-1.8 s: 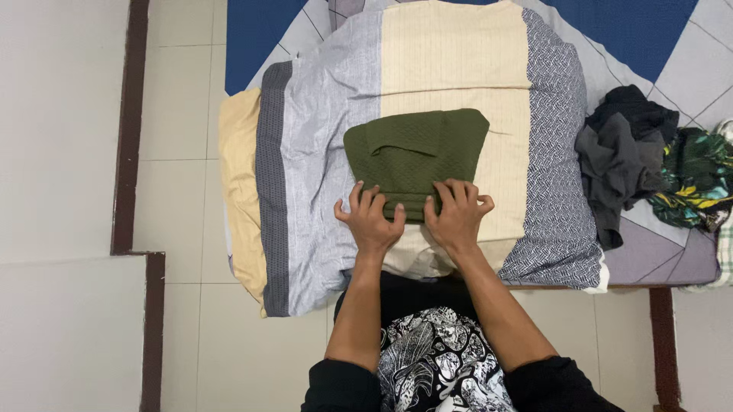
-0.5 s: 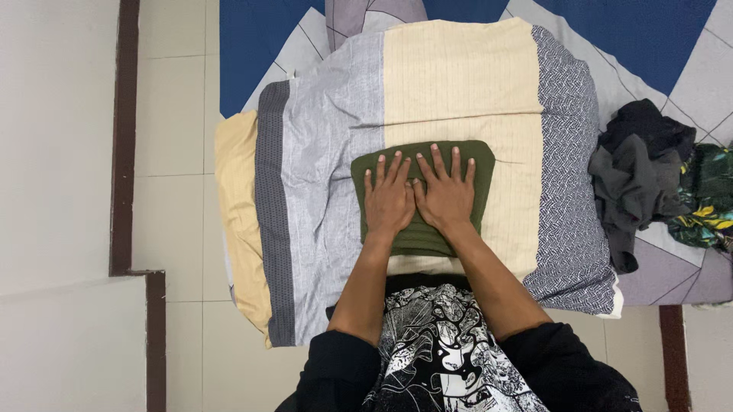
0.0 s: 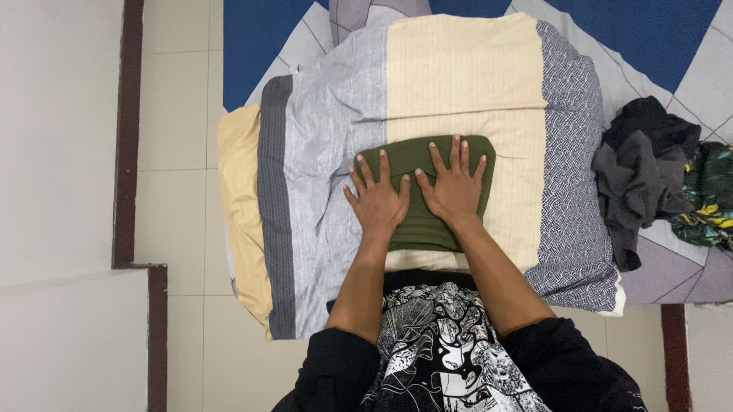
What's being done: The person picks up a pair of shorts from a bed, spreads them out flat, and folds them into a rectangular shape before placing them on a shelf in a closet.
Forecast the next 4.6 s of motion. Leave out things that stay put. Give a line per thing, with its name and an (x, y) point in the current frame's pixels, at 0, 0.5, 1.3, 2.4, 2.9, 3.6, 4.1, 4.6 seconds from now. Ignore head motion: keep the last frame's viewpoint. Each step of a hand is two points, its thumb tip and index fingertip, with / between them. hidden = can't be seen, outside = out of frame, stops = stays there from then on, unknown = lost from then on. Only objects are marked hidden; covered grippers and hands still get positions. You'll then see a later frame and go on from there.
olive green shorts: (424, 192) (424, 193) (424, 195) (422, 189) (422, 178) (423, 173) (423, 183) (421, 199)
left hand: (406, 177)/(381, 151) (416, 206)/(411, 175) (400, 223)/(389, 198) (418, 257)/(411, 216) (409, 227)/(409, 196) (401, 213)/(402, 184) (394, 232)/(401, 196) (397, 258)/(397, 229)
right hand: (417, 172)/(434, 145) (422, 211)/(423, 182) (437, 229)/(443, 204) (427, 252)/(429, 216) (431, 222)/(434, 194) (439, 222)/(433, 188) (438, 236)/(433, 202) (443, 258)/(439, 223)

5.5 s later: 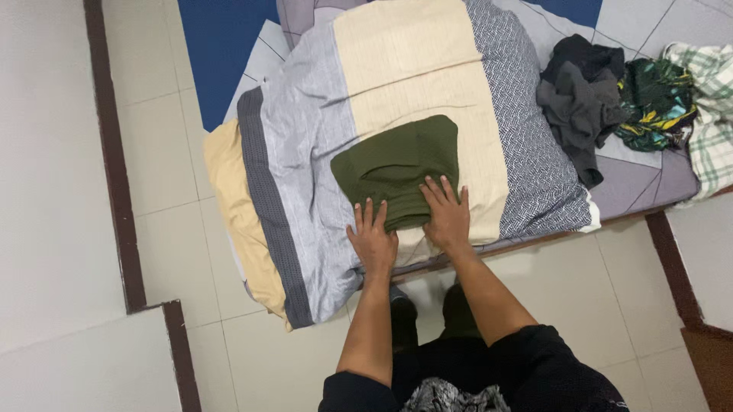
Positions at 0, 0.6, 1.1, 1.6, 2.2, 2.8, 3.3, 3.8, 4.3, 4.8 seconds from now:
olive green shorts: (399, 171) (406, 193) (429, 232) (464, 267) (478, 299) (424, 338) (368, 374) outside outside outside
left hand: (392, 233)/(383, 202) (408, 255)/(395, 226) (431, 290)/(417, 262) (455, 310)/(438, 287) (464, 330)/(443, 311) (415, 372)/(388, 362) (371, 409)/(341, 400) outside outside outside
right hand: (431, 225)/(422, 185) (445, 241)/(435, 203) (473, 274)/(457, 239) (498, 292)/(496, 259) (505, 308)/(506, 277) (452, 337)/(443, 308) (404, 368)/(388, 342) (345, 405)/(314, 383) outside outside

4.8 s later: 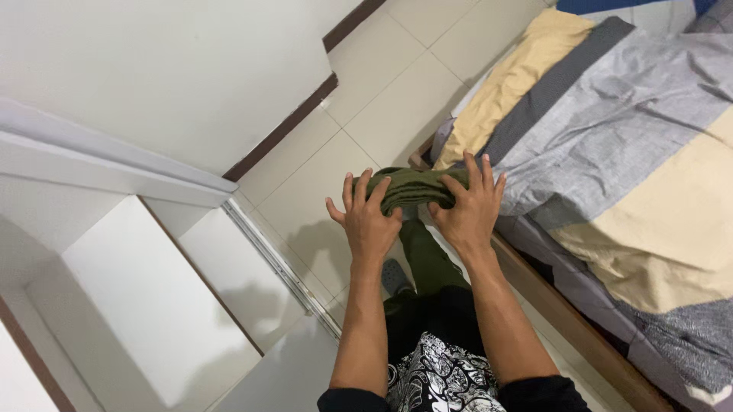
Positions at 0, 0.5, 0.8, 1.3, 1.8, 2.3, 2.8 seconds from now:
olive green shorts: (412, 187) (384, 154) (358, 123) (338, 94) (319, 80) (285, 58) (201, 8)
left hand: (398, 211)/(390, 182) (376, 182)/(364, 159) (352, 148)/(339, 128) (330, 111)/(314, 97) (305, 113)/(286, 89) (273, 97)/(255, 73) (193, 45)/(171, 26)
right hand: (432, 208)/(441, 181) (405, 171)/(408, 141) (384, 135)/(385, 105) (376, 108)/(372, 62) (355, 83)/(347, 50) (321, 61)/(309, 27) (238, 8)/outside

